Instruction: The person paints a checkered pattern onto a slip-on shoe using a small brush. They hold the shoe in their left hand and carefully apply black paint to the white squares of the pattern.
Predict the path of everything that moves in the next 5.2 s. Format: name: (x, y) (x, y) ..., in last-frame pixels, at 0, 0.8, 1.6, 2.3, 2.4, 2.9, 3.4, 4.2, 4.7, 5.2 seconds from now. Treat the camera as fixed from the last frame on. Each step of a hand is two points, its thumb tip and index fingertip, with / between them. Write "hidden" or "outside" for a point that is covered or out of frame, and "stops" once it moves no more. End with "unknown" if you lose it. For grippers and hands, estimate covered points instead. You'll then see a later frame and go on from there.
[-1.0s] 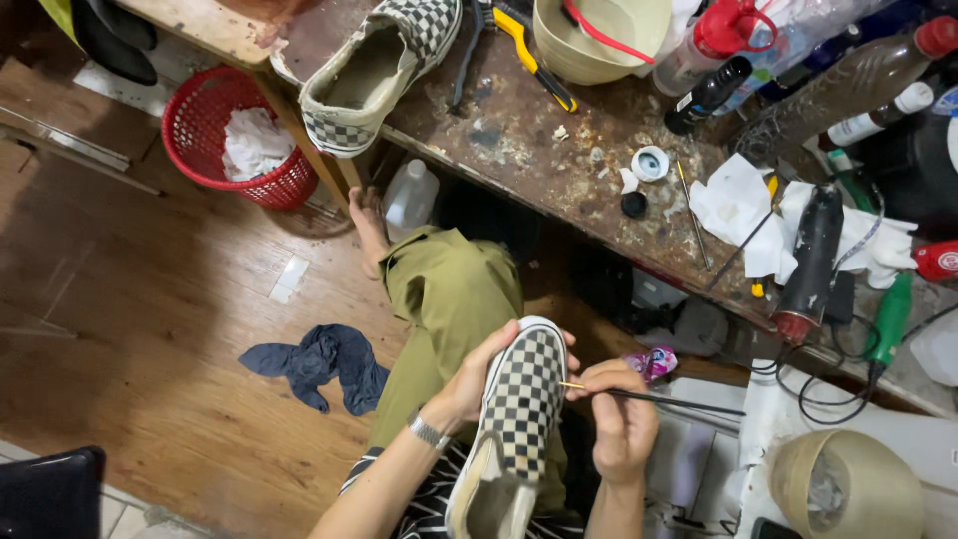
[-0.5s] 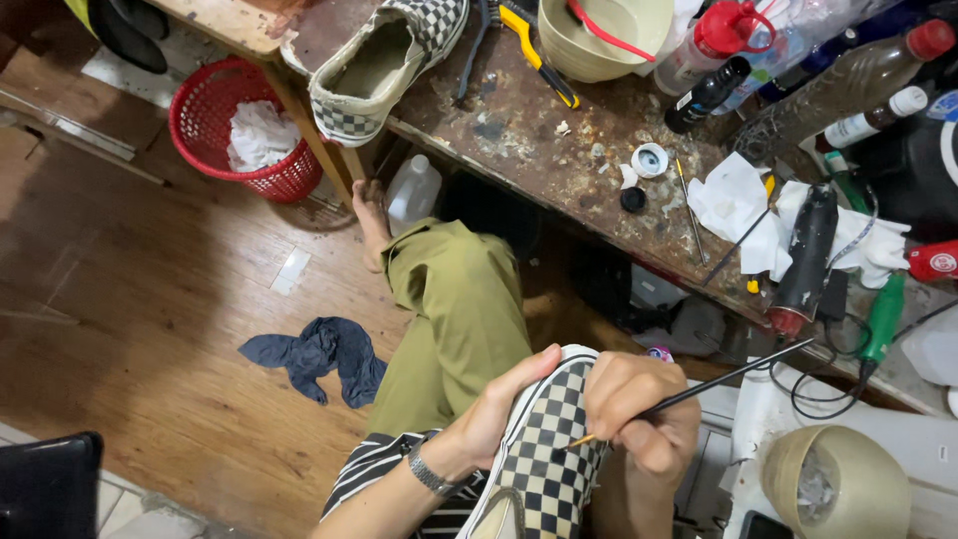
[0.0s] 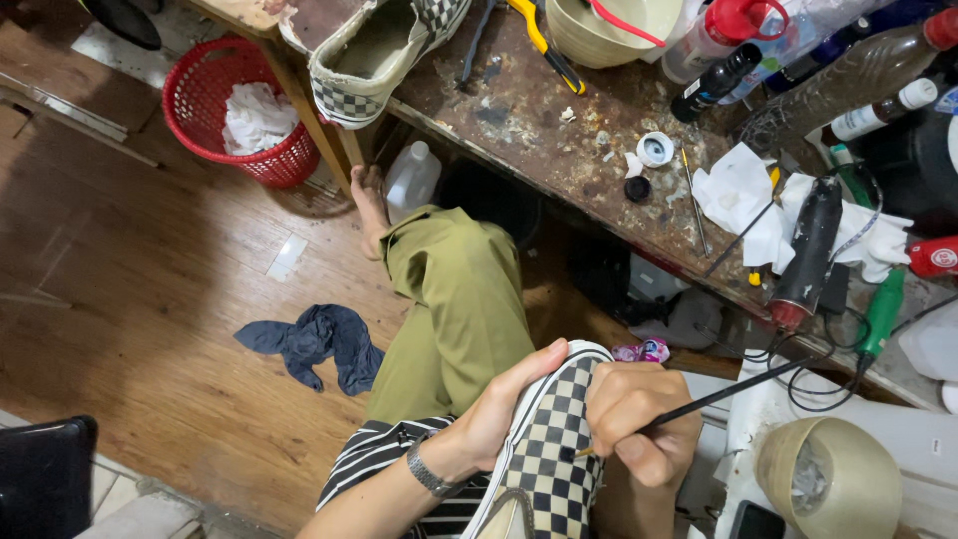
checkered slip-on shoe: (540, 457) (540, 454) (540, 453) (540, 451) (540, 451) (542, 449) (531, 421) (517, 403) stops
thin black-handled paintbrush: (695, 404) (693, 403) (690, 401) (691, 398) (690, 398) (693, 393) (716, 439) (613, 473) (608, 474) (605, 473)
left hand: (560, 344)/(587, 398) (558, 341)/(580, 402) (555, 338)/(580, 394) (556, 338)/(581, 395) (557, 337)/(579, 393) (557, 336)/(579, 392) (508, 311)/(571, 311) (477, 315)/(529, 282) (471, 316)/(524, 283) (469, 319)/(524, 282)
right hand: (609, 437)/(596, 453) (602, 434)/(589, 450) (598, 432)/(586, 448) (596, 428)/(585, 447) (598, 426)/(585, 446) (598, 421)/(590, 440) (668, 421)/(649, 419) (593, 456)/(588, 446) (586, 454)/(581, 446) (585, 450)/(577, 442)

